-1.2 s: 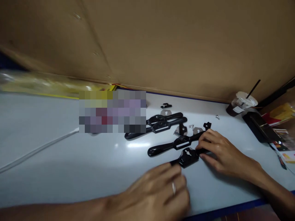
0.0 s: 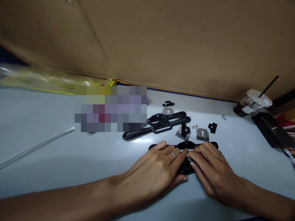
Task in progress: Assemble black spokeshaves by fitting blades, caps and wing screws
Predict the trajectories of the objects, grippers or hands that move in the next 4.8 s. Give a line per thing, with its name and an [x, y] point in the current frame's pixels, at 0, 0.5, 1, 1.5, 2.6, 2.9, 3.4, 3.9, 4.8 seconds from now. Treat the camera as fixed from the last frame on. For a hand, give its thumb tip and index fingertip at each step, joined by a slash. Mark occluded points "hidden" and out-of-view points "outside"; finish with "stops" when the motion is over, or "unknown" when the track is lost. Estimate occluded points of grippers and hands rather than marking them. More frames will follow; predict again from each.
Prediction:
silver wing screw: [189, 158] [189, 159] [192, 164] stops
right hand: [195, 161]/[187, 158] [194, 160]/[186, 159] [204, 160]/[191, 162] [206, 163]/[196, 159] [204, 159]/[190, 157] [203, 159]/[191, 158] [202, 156]/[196, 162] [200, 159]/[191, 160] [206, 162]/[197, 169]

